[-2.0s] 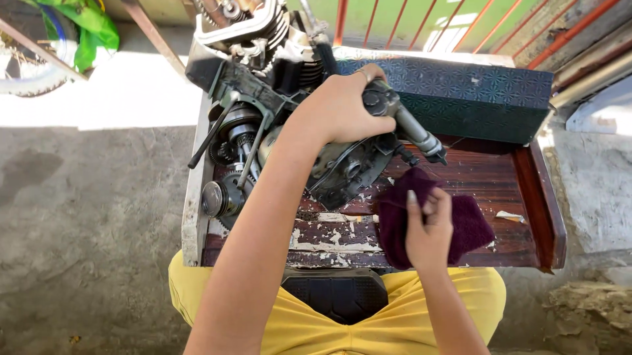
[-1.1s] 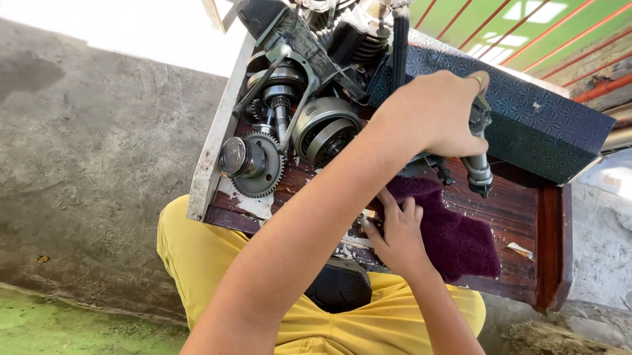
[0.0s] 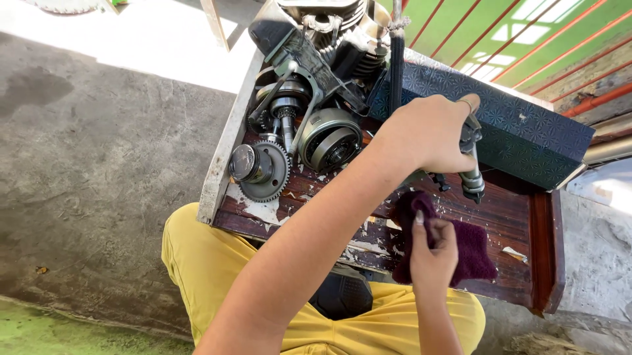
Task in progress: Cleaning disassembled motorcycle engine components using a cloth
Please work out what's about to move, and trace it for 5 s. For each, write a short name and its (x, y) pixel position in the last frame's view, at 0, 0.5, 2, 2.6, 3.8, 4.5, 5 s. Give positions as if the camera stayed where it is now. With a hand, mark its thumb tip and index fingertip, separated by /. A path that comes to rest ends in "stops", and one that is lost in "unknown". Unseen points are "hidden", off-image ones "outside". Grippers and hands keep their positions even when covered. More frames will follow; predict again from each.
right hand: (417, 223)/(422, 226) (366, 245)/(384, 216) (383, 219)/(382, 207) (383, 224)/(381, 203) (377, 228)/(375, 202) (372, 218)/(371, 205) (380, 237)/(374, 208)

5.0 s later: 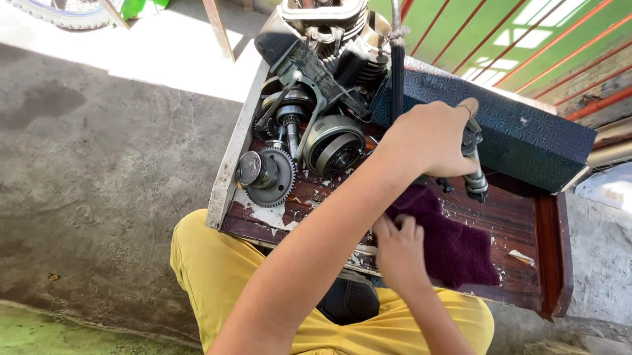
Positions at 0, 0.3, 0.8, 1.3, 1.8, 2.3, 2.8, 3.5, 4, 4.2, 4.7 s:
maroon cloth: (444, 240) (444, 241) (451, 243) (461, 262) (462, 255) (461, 244) (461, 246) (443, 246) (450, 244) (451, 243) (456, 245)
grey metal engine side cover: (437, 163) (437, 164) (436, 167) (458, 183) (460, 185) (462, 180) (429, 166) (439, 168) (442, 167) stops
left hand: (465, 167)/(465, 113) (464, 167)/(461, 116) (463, 163)/(463, 117) (460, 188)/(468, 135) (462, 188)/(470, 135) (466, 180)/(470, 127) (458, 146)/(444, 103) (466, 162)/(468, 110) (467, 159)/(465, 117) (468, 161)/(464, 121) (468, 171)/(465, 118)
right hand: (386, 243)/(380, 214) (384, 236)/(374, 217) (483, 253)/(475, 238) (497, 282)/(489, 263) (492, 255)/(492, 241) (510, 254)/(504, 241) (499, 252)/(492, 233) (375, 235)/(370, 212) (389, 226)/(381, 219) (388, 224)/(381, 216) (393, 231)/(392, 218)

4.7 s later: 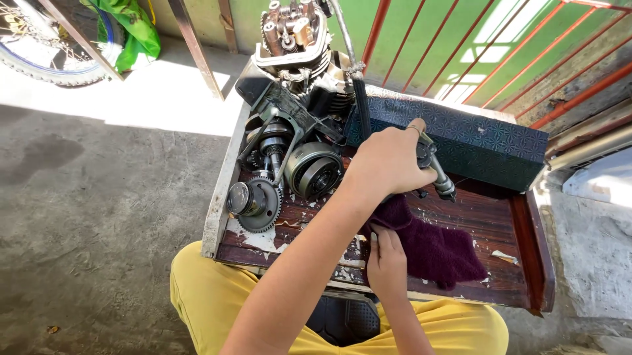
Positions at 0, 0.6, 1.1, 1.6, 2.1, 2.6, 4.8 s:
maroon cloth: (433, 245) (422, 243) (419, 240) (421, 245) (417, 245) (421, 243) (408, 244)
left hand: (426, 174)/(418, 129) (424, 163)/(418, 124) (425, 163)/(417, 121) (422, 164)/(418, 120) (421, 165)/(415, 122) (418, 162)/(412, 122) (419, 184)/(410, 138)
right hand: (373, 238)/(371, 226) (411, 234)/(399, 224) (409, 232)/(393, 225) (349, 239)/(355, 219) (364, 234)/(357, 233) (351, 236)/(349, 226) (456, 271)/(425, 250)

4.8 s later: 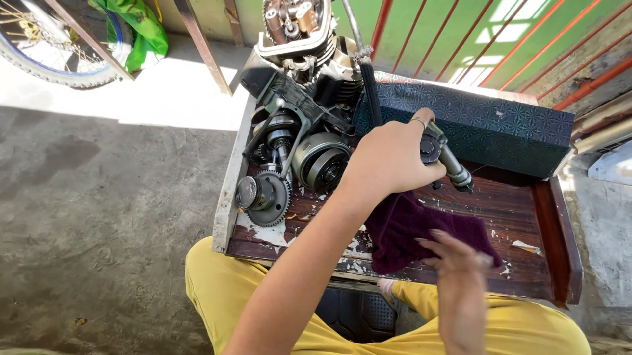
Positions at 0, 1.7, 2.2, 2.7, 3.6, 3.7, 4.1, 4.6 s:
maroon cloth: (425, 235) (425, 235) (425, 235) (439, 240) (432, 231) (431, 230) (436, 239) (439, 253)
left hand: (436, 171)/(426, 121) (441, 157)/(434, 118) (440, 161)/(433, 118) (443, 162)/(436, 118) (437, 164)/(431, 119) (436, 166)/(432, 121) (436, 166)/(431, 123) (433, 161)/(426, 120)

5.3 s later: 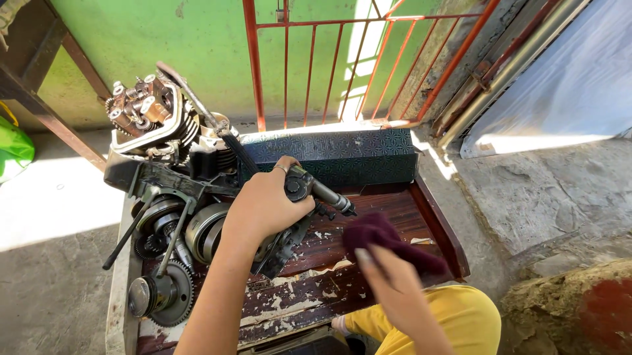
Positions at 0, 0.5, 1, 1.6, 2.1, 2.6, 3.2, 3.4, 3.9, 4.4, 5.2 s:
maroon cloth: (387, 247) (373, 263) (449, 268) (399, 275) (371, 278) (340, 282) (366, 274) (357, 275) (366, 261) (358, 274) (359, 278)
left hand: (305, 202)/(294, 167) (306, 203)/(298, 171) (305, 203)/(295, 168) (303, 201)/(288, 165) (301, 201)/(287, 164) (301, 199)/(286, 162) (299, 190)/(285, 163) (297, 195)/(284, 163) (301, 197)/(285, 160) stops
right hand: (365, 265)/(360, 256) (356, 259)/(349, 248) (486, 291)/(479, 259) (429, 250)/(412, 237) (409, 253)/(382, 242) (363, 244)/(341, 233) (308, 273)/(314, 250) (363, 254)/(358, 248) (403, 244)/(395, 234) (296, 271)/(298, 245) (299, 263)/(288, 254)

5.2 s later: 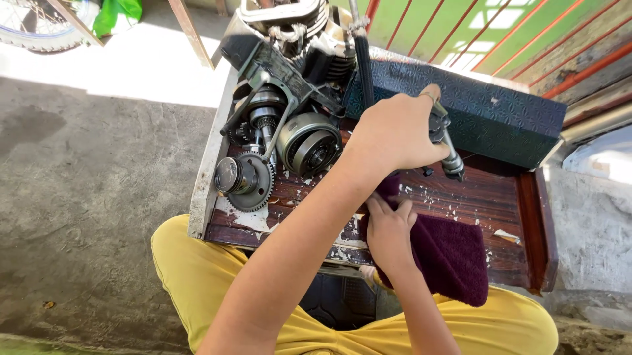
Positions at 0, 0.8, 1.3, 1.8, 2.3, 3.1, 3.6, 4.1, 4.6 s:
right hand: (373, 212)/(364, 198) (367, 211)/(364, 205) (396, 204)/(402, 194) (372, 211)/(376, 202) (354, 221)/(367, 202) (383, 222)/(381, 206) (360, 219)/(353, 207) (361, 229)/(357, 211) (362, 216)/(360, 203)

